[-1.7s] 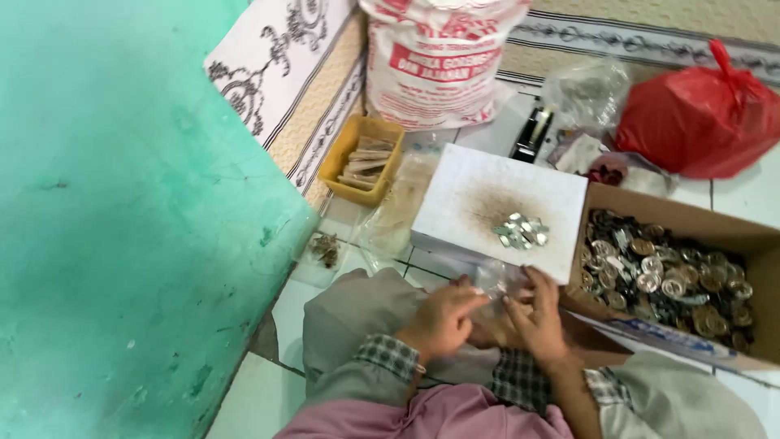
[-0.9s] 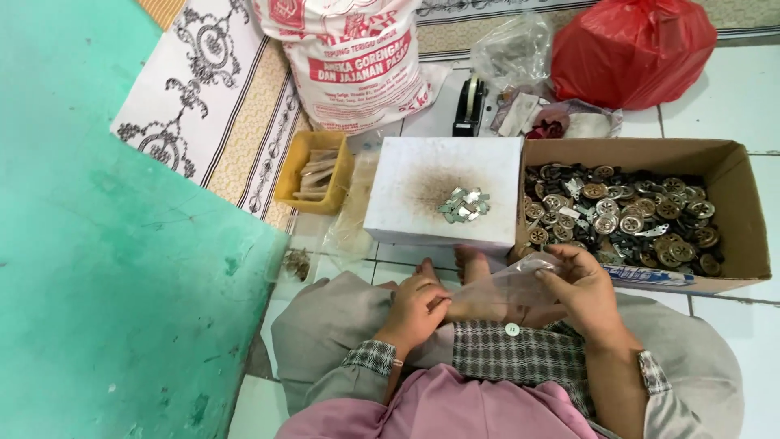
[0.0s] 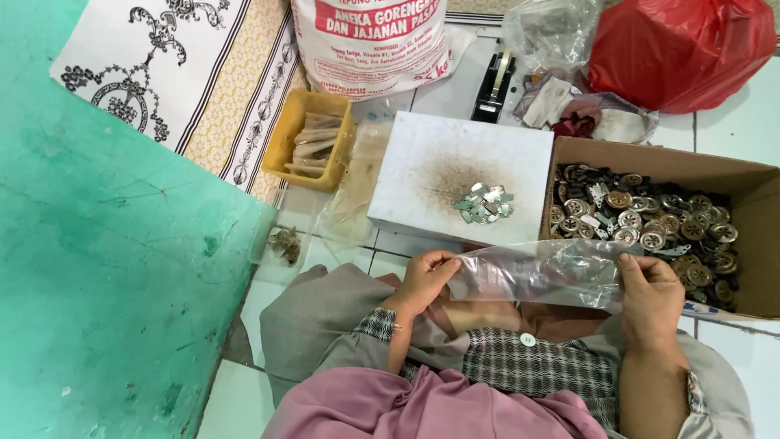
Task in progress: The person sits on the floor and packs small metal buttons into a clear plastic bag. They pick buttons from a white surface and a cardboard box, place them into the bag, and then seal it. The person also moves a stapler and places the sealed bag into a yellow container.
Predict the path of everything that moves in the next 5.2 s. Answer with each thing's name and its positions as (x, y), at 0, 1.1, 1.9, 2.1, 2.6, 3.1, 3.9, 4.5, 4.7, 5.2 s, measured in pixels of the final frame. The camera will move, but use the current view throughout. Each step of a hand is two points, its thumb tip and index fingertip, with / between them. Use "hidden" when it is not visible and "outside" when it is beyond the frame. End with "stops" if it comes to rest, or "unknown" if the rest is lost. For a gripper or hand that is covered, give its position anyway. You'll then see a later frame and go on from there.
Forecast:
clear plastic bag: (542, 273) (547, 289) (510, 383) (519, 329) (488, 269) (435, 250) (488, 274) (468, 267) (462, 269) (464, 274)
left hand: (457, 266)/(462, 260) (501, 321)/(491, 316) (484, 412)/(507, 353) (482, 326)/(479, 315) (465, 254)/(465, 232) (497, 254)/(503, 255) (478, 263)/(486, 256) (450, 258)/(456, 262) (447, 249)/(455, 252) (454, 255)/(454, 263)
right hand: (628, 258)/(626, 265) (518, 328)/(519, 321) (531, 385)/(528, 378) (549, 333)/(549, 322) (533, 270)/(533, 265) (512, 276)/(507, 269) (509, 284)/(515, 261) (484, 277)/(479, 267) (483, 222)/(482, 217) (472, 218)/(478, 208)

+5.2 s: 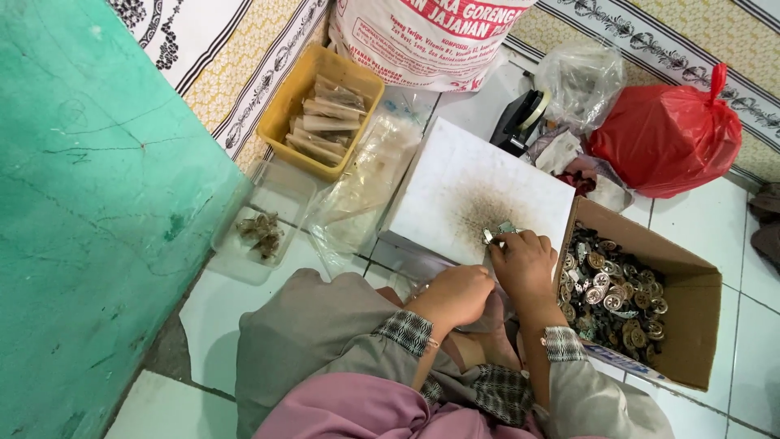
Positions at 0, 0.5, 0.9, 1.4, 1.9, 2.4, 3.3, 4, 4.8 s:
clear plastic bag: (487, 312) (490, 314) (491, 312) (495, 310) (493, 328) (490, 298) (476, 280) (478, 283) (498, 314)
small metal pieces: hidden hidden (519, 248) (525, 271) hidden hidden hidden hidden hidden
small metal pieces: hidden hidden hidden hidden hidden hidden (522, 255) (524, 288) (526, 286)
left hand: (482, 289)/(477, 296) (480, 289)/(483, 296) (486, 289)/(487, 294) (489, 285)/(497, 285) (494, 307)/(498, 310) (471, 273)/(494, 268) (458, 259)/(475, 250) (463, 262)/(478, 252) (484, 292)/(503, 287)
right hand: (490, 247)/(499, 239) (488, 243)/(492, 238) (510, 241)/(507, 237) (527, 273)/(530, 267) (511, 317)/(506, 314) (546, 273)/(546, 264) (530, 264)/(536, 261) (536, 287)/(532, 277) (529, 294)/(525, 288)

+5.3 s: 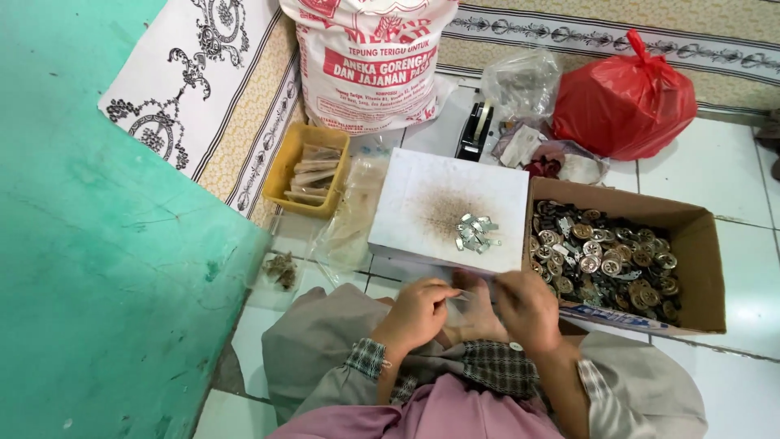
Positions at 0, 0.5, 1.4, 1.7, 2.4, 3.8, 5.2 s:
clear plastic bag: (464, 307) (462, 308) (446, 288) (444, 292) (445, 296) (456, 292) (440, 300)
small metal pieces: hidden hidden (482, 229) (483, 226) (485, 222) (461, 272) hidden
left hand: (442, 301)/(459, 292) (450, 306)/(466, 293) (428, 293)/(443, 279) (427, 296)/(443, 282) (423, 305)/(439, 287) (443, 284)/(455, 275) (424, 317)/(439, 304)
right hand: (500, 280)/(494, 275) (473, 311)/(469, 299) (480, 238)/(482, 221) (481, 234)/(484, 223) (485, 231)/(486, 218) (469, 281)/(460, 277) (491, 250)/(490, 245)

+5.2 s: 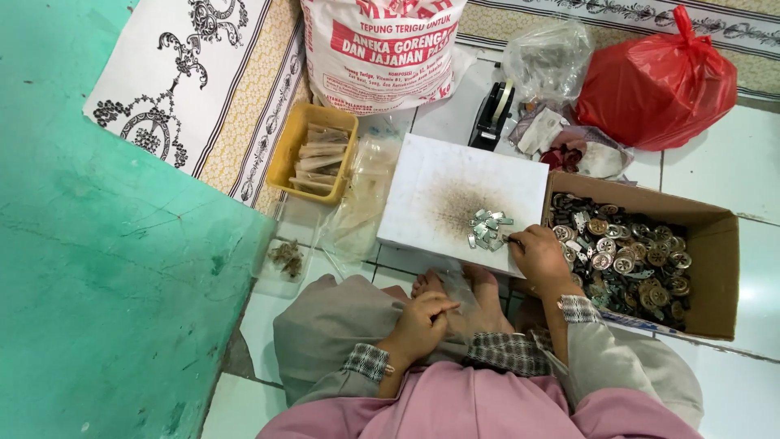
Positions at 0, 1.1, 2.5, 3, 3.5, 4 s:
clear plastic bag: (458, 300) (499, 304) (464, 285) (461, 284) (467, 282) (484, 287)
left hand: (441, 316)/(457, 304) (479, 297)/(497, 283) (448, 307)/(464, 293) (443, 310)/(461, 296) (447, 303)/(462, 288) (476, 309)/(492, 295)
right hand: (514, 245)/(513, 239) (515, 290)/(509, 286) (485, 240)/(486, 234) (486, 247)/(489, 239) (503, 250)/(501, 242) (498, 314)/(495, 309)

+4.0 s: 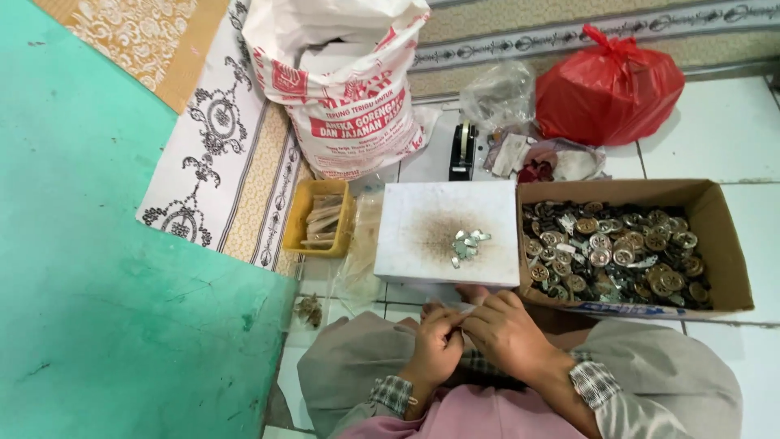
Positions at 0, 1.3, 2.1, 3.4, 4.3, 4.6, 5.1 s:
clear plastic bag: (456, 310) (455, 307) (449, 303) (476, 307) (482, 331) (466, 310) (466, 313)
left hand: (459, 332)/(468, 316) (442, 331)/(452, 315) (437, 328)/(448, 312) (462, 321)/(475, 305) (473, 340)/(483, 322) (456, 328)/(464, 311) (454, 328)/(464, 310)
right hand: (469, 331)/(464, 327) (489, 245)/(481, 232) (494, 244)/(494, 240) (493, 324)/(481, 311) (491, 339)/(487, 328) (506, 305)/(502, 299) (488, 255)/(489, 246)

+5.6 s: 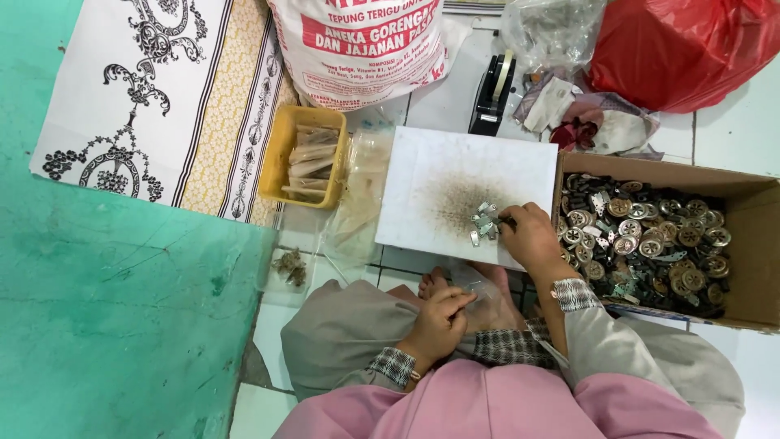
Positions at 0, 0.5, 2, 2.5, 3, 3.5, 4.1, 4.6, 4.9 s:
clear plastic bag: (477, 294) (482, 298) (456, 292) (457, 310) (458, 316) (490, 317) (483, 301) stops
small metal pieces: (505, 221) (519, 238) hidden hidden hidden hidden hidden hidden hidden
small metal pieces: hidden hidden hidden hidden (508, 233) (513, 213) (507, 212) (512, 212) (518, 209)
left hand: (461, 308)/(475, 291) (464, 308)/(478, 294) (439, 321)/(452, 300) (437, 334)/(454, 315) (440, 336)/(455, 318) (477, 335)/(497, 321) (465, 317)/(483, 300) (467, 321)/(484, 302) (468, 314)/(484, 296)
right hand: (506, 226)/(504, 217) (528, 248)/(528, 240) (500, 235)/(501, 223) (492, 238)/(499, 217) (505, 242)/(506, 228) (514, 222)/(513, 206) (508, 220)/(509, 216) (507, 219)/(506, 204) (521, 217)/(517, 206)

